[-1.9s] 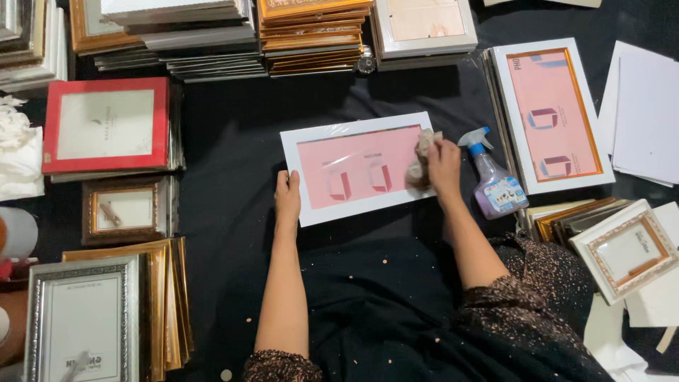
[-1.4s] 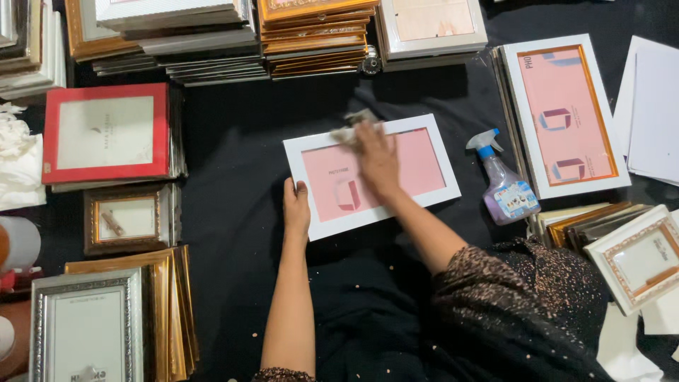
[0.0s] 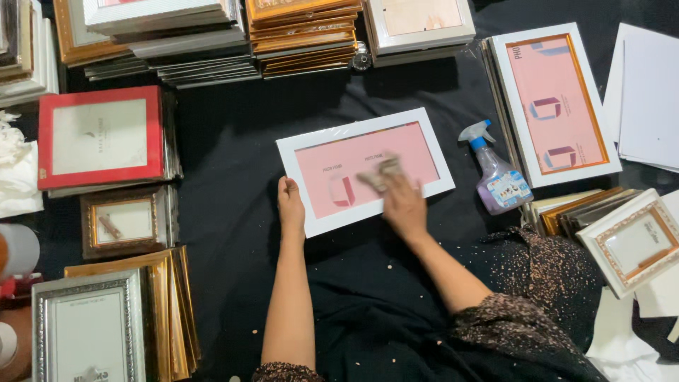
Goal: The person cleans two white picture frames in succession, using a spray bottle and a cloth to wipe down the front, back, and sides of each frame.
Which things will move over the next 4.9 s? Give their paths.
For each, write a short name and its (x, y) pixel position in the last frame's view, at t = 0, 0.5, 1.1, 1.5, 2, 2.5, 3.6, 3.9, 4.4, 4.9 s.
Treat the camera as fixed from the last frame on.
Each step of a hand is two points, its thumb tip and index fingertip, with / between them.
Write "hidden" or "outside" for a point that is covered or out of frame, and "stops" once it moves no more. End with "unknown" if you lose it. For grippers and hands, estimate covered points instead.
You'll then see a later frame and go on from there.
plain white picture frame with pink insert: (366, 171) (367, 168) (369, 171) (369, 172) (334, 173) (381, 178) (514, 17) outside outside outside
crumpled beige cloth: (381, 173) (348, 127) (378, 162) (400, 158) (427, 171) stops
left hand: (287, 174)/(287, 173) (280, 179)/(290, 174) (287, 172)/(288, 170) (294, 176)/(293, 172) (235, 191)/(241, 178) (271, 189)/(273, 174) (362, 204)/(323, 171) (364, 205)/(323, 170) (363, 199)/(322, 166) (372, 193)/(349, 146)
right hand: (387, 193)/(381, 177) (323, 148)/(319, 131) (364, 183)/(364, 165) (393, 178)/(390, 161) (441, 144)/(441, 132) (455, 179)/(453, 160) (529, 90)/(509, 85) (454, 13)/(440, 18) (422, 4)/(413, 8) (416, 31)/(411, 43)

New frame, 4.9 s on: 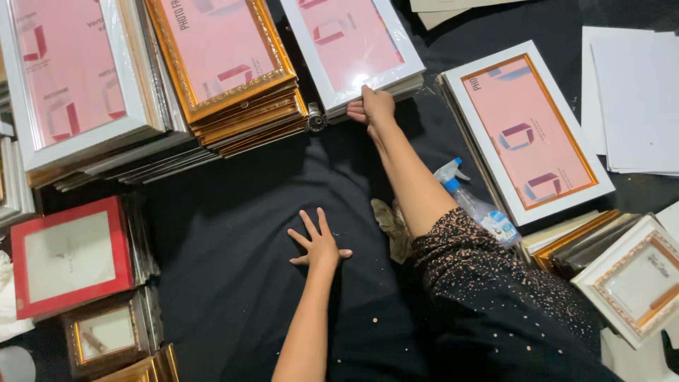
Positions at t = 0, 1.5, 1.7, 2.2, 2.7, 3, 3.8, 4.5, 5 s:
plain white picture frame with pink insert: (348, 37) (350, 87) stops
white picture frame with gold inner trim: (527, 132) (510, 127) (502, 129) (522, 178) (360, 221) (324, 223) (332, 232) stops
crumpled beige cloth: (392, 228) (392, 228) (392, 228) (392, 228) (392, 228) (392, 228) (427, 218) (431, 251) (431, 251)
spray bottle of purple cleaner: (484, 214) (484, 214) (484, 214) (484, 214) (484, 214) (484, 214) (484, 214) (484, 214) (474, 240)
left hand: (350, 257)/(319, 211) (441, 211)/(433, 198) (457, 210)/(451, 199) (373, 197)/(368, 189) (270, 231)/(276, 235) (246, 255)/(254, 261) (260, 259)/(260, 263) (305, 290)/(253, 268) (306, 288)/(259, 259)
right hand: (364, 86)/(364, 95) (531, 180)/(549, 195) (530, 177)/(528, 175) (609, 212)/(627, 202) (431, 209)/(428, 206) (410, 208)/(398, 198) (426, 232)/(427, 220) (448, 224)/(466, 203) (436, 222)/(457, 203)

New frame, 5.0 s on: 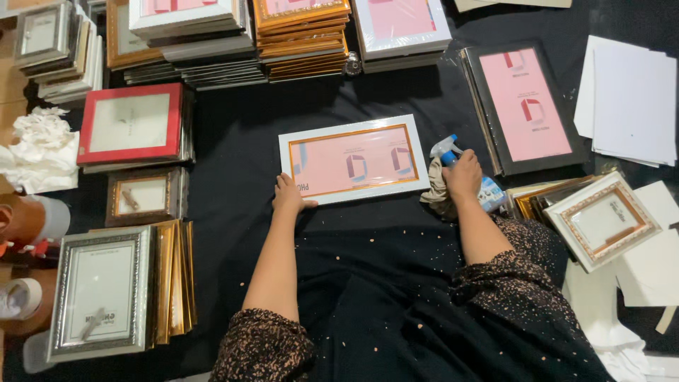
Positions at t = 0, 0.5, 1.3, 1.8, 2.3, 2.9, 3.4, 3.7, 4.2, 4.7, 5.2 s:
crumpled beige cloth: (436, 189) (422, 177) (403, 171) (403, 171) (403, 171) (375, 134) (371, 136) (304, 141) (320, 152) (358, 144) (373, 138)
spray bottle of purple cleaner: (475, 183) (455, 172) (400, 213) (391, 204) (473, 176) stops
left hand: (318, 206)/(281, 173) (312, 211)/(284, 173) (311, 211)/(283, 172) (312, 208)/(283, 170) (290, 178)/(280, 172) (290, 177)/(280, 162) (289, 177)/(281, 162) (290, 177)/(281, 159) (288, 177)/(279, 158) (293, 173)/(281, 164) (279, 160)/(277, 162)
right hand: (443, 170)/(466, 153) (459, 152)/(462, 127) (380, 166)/(390, 177) (360, 161)/(369, 158) (427, 154)/(445, 134) (364, 158)/(369, 144) (372, 157)/(380, 144) (318, 168)/(304, 157) (333, 186)/(320, 169) (361, 160)/(362, 151) (376, 155)/(386, 147)

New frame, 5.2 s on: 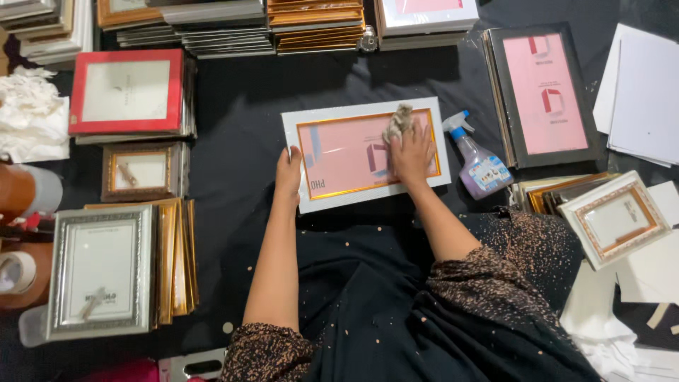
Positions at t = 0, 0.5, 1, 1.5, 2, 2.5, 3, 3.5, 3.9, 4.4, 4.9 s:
white picture frame with gold inner trim: (367, 154) (382, 182) (397, 239) (390, 225) (397, 222) (415, 230) (433, 251) (442, 282) (430, 232) (401, 168) (367, 127)
crumpled beige cloth: (400, 124) (408, 174) (424, 239) (455, 338) (455, 338) (455, 338) (476, 303) (471, 310) (381, 295) (318, 142) (347, 124)
left hand: (295, 141)/(290, 142) (276, 172)/(279, 159) (265, 215)/(275, 181) (262, 204)/(276, 185) (268, 202)/(282, 184) (289, 204)/(302, 188) (308, 215)/(317, 190) (306, 247)/(314, 208) (314, 198)/(321, 173) (304, 139)/(304, 134) (282, 123)/(286, 125)
right hand: (392, 139)/(403, 132) (397, 157)/(406, 130) (413, 171)/(422, 140) (440, 249)/(444, 256) (447, 182)/(449, 181) (564, 155)/(547, 142) (430, 204)/(438, 174) (446, 209)/(450, 185) (356, 231)/(349, 207) (316, 147)/(306, 124) (351, 214)/(361, 211)

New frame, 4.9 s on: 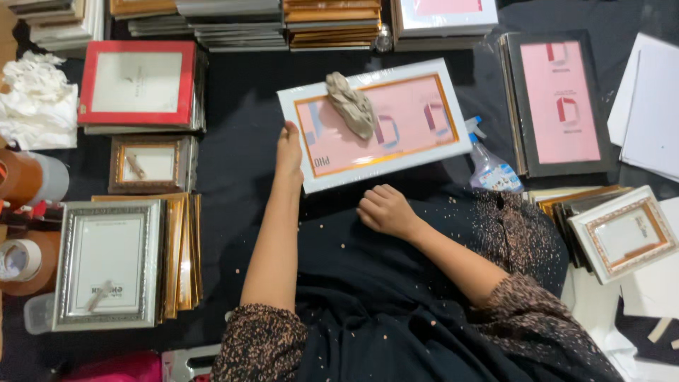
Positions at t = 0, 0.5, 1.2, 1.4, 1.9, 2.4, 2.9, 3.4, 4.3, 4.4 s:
white picture frame with gold inner trim: (376, 125) (377, 126) (381, 151) (381, 148) (374, 148) (378, 145) (377, 145) (375, 145) (381, 145) (381, 147)
crumpled beige cloth: (350, 105) (350, 105) (350, 105) (353, 103) (413, 84) (375, 81) (317, 91) (346, 73) (305, 95) (298, 105)
left hand: (289, 117)/(293, 120) (290, 130)/(292, 132) (304, 141)/(303, 148) (308, 134)/(307, 138) (308, 146)/(298, 136) (305, 147)/(300, 132) (304, 148)/(298, 132) (302, 148)/(299, 132) (308, 150)/(305, 137) (308, 150)/(304, 140)
right hand: (355, 212)/(365, 210) (371, 239)/(365, 237) (369, 175)/(372, 173) (351, 147)/(354, 120) (420, 123)/(431, 100) (398, 121)/(393, 112) (334, 128)/(326, 116) (346, 111)/(346, 99) (316, 124)/(308, 107) (313, 140)/(303, 124)

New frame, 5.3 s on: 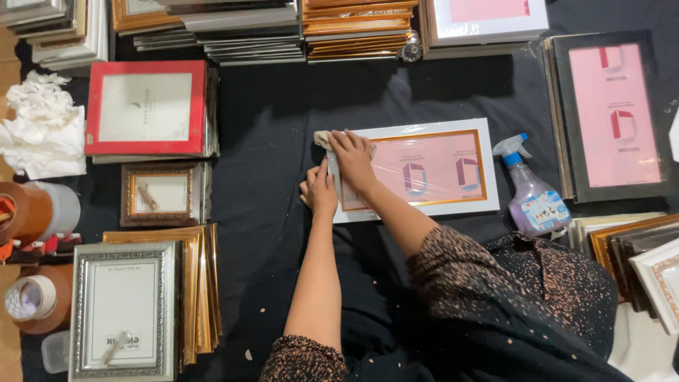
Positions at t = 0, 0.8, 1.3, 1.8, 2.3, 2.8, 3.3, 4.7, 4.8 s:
crumpled beige cloth: (329, 140) (352, 135) (431, 114) (337, 181) (335, 205) (438, 167) (421, 174) (450, 132) (403, 161)
left hand: (330, 176)/(327, 162) (332, 175)/(335, 157) (333, 175)/(336, 156) (321, 169)/(320, 141) (335, 156)/(330, 145) (348, 166)/(337, 142) (367, 183)/(350, 160) (392, 208)/(349, 158) (393, 209)/(350, 157)
right hand: (338, 151)/(326, 136) (357, 149)/(354, 138) (424, 127)/(424, 112) (344, 202)/(331, 189) (344, 221)/(330, 208) (432, 182)/(433, 167) (430, 190)/(424, 177) (447, 150)/(446, 142) (405, 184)/(400, 170)

